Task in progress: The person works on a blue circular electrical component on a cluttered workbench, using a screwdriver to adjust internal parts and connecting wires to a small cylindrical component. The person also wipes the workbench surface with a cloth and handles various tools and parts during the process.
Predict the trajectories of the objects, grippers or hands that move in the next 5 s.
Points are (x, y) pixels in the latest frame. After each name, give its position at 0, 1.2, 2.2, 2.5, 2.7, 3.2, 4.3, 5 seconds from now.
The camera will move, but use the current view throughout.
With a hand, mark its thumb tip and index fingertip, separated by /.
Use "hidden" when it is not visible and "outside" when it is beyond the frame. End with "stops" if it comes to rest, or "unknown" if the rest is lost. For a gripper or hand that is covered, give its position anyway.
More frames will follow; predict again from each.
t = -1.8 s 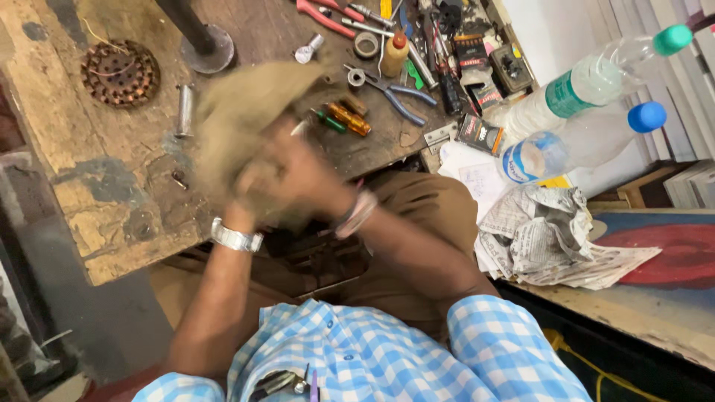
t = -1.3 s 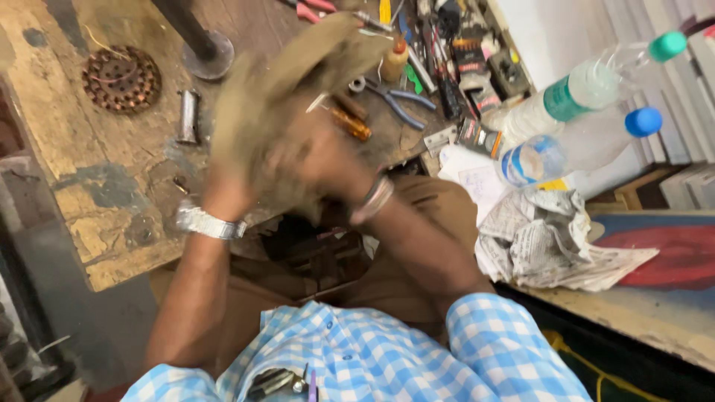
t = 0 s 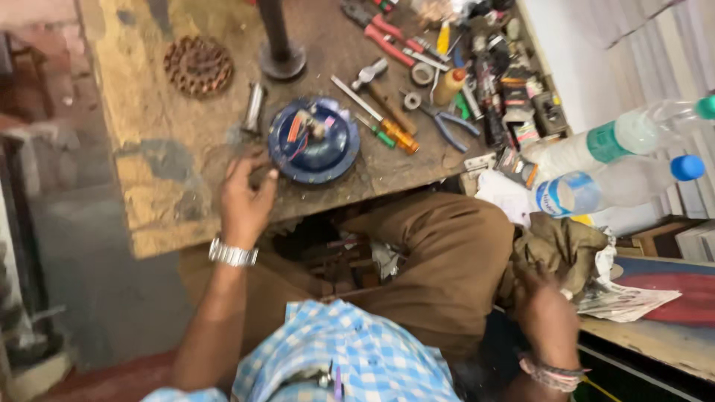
short steel tube: (254, 108) (254, 101) (183, 172) (191, 186) stops
small green-handled screwdriver: (378, 133) (378, 133) (378, 133) (378, 133) (378, 133) (378, 133) (378, 133) (352, 176)
left hand: (272, 173)/(264, 160) (255, 113)/(236, 98) (194, 184)/(171, 174) (247, 175)/(213, 155) (260, 185)/(216, 162) (258, 181)/(219, 161) (256, 177)/(223, 160) (255, 177)/(227, 161)
right hand: (516, 277)/(521, 260) (369, 120)/(370, 112) (378, 122)/(381, 111) (371, 129)/(373, 102) (364, 128)/(368, 116) (359, 143)/(362, 137) (427, 125)/(422, 121) (363, 192)/(386, 175)

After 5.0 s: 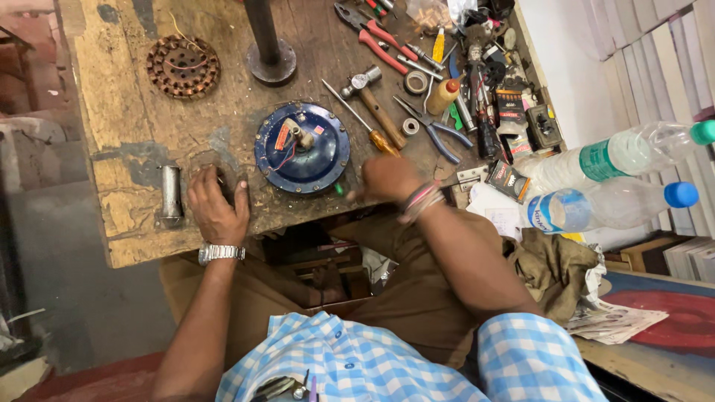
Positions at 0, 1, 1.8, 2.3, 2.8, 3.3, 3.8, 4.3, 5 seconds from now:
small green-handled screwdriver: (340, 188) (384, 129) stops
left hand: (241, 183)/(212, 166) (239, 183)/(213, 167) (239, 181)/(211, 165) (240, 182)/(213, 166) (240, 181)/(213, 164) (241, 172)/(211, 154) (280, 192)/(237, 156) (271, 196)/(231, 170) (260, 200)/(228, 177)
right hand: (353, 200)/(377, 183) (396, 140)/(403, 142) (378, 159)/(392, 151) (376, 161)/(390, 150) (374, 162)/(387, 152) (369, 112)/(372, 105) (376, 95)/(376, 78) outside outside

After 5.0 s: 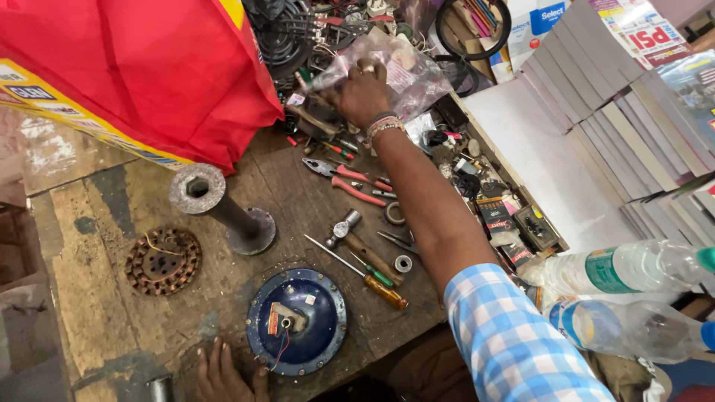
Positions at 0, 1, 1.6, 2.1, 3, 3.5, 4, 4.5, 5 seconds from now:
cylindrical capacitor with white wires: hidden (341, 65) (379, 87) (370, 349) outside outside hidden outside outside
clear plastic bag with red print: (391, 74) (407, 128) stops
left hand: (261, 364)/(223, 346) (263, 365)/(226, 345) (266, 340)/(229, 320) (353, 343)/(354, 327) outside outside unknown
right hand: (327, 90)/(343, 88) (317, 86)/(340, 80) (378, 100)/(392, 84) (388, 343)/(364, 348) outside outside unknown

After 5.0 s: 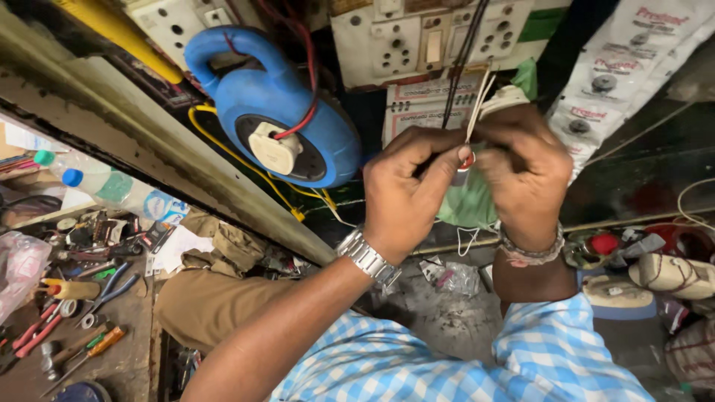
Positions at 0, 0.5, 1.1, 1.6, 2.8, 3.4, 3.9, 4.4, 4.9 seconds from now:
cylindrical capacitor with white wires: (463, 166) (467, 156) (487, 171) (515, 170) (476, 156) (493, 142) (489, 137) (497, 164) (493, 158)
left hand: (460, 150)/(458, 140) (458, 146)/(461, 138) (480, 136)/(482, 122) (522, 139)/(527, 125) (483, 95)/(487, 99) (491, 74)/(493, 94) (483, 78)/(486, 84) (487, 112)/(490, 106) (483, 112)/(484, 100)
right hand: (475, 137)/(483, 122) (479, 138)/(484, 138) (510, 130)/(536, 107) (567, 134)/(562, 132) (509, 89)/(510, 103) (516, 69)/(517, 82) (510, 69)/(511, 76) (525, 113)/(527, 115) (530, 106)/(532, 110)

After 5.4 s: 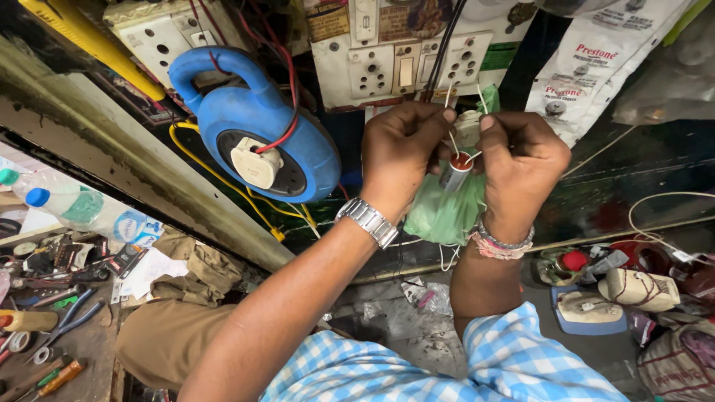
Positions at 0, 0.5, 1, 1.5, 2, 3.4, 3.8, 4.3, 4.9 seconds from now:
cylindrical capacitor with white wires: (456, 172) (456, 168) (461, 160) (455, 158) (457, 154) (448, 184) (454, 181) (193, 357) outside
left hand: (451, 115)/(452, 121) (447, 105)/(448, 114) (445, 103)/(449, 110) (444, 100)/(446, 108) (446, 104)/(445, 110) (435, 150)/(440, 140) (432, 165)/(433, 156) (157, 330)/(164, 324) outside
right hand: (488, 122)/(490, 127) (485, 107)/(488, 115) (480, 94)/(484, 104) (470, 98)/(472, 100) (473, 97)/(479, 95) (472, 135)/(482, 134) (481, 143)/(491, 142) (208, 364)/(207, 356) outside

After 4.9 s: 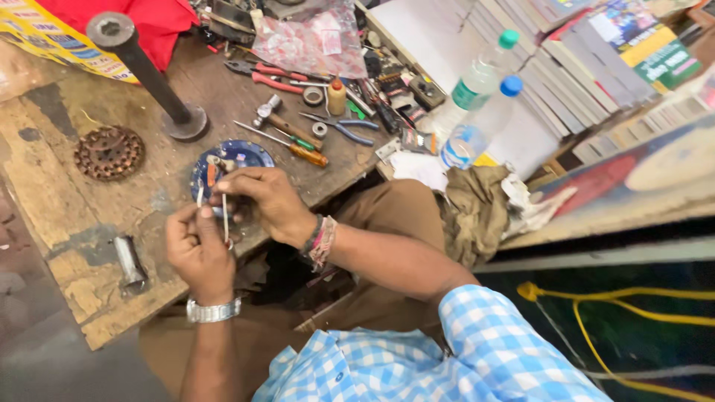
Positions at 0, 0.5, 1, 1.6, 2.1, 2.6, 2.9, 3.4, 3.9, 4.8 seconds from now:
cylindrical capacitor with white wires: (228, 242) (221, 235) (214, 229) (245, 156) (255, 151) (254, 143) (254, 142) (256, 158) (253, 183) (239, 180)
left hand: (205, 210)/(205, 211) (230, 203)/(227, 200) (203, 195)/(202, 197) (193, 173)/(176, 161) (213, 197)/(191, 187) (224, 172)/(224, 167) (222, 177)/(224, 159) (226, 166)/(208, 175) (230, 163)/(212, 172) (230, 161)/(211, 171)
right hand: (227, 184)/(217, 188) (233, 196)/(224, 188) (263, 144)/(255, 140) (256, 164)/(258, 138) (269, 152)/(264, 131) (267, 149)/(267, 125) (268, 149)/(263, 123) (272, 160)/(266, 144) (270, 184)/(265, 169) (249, 184)/(253, 167)

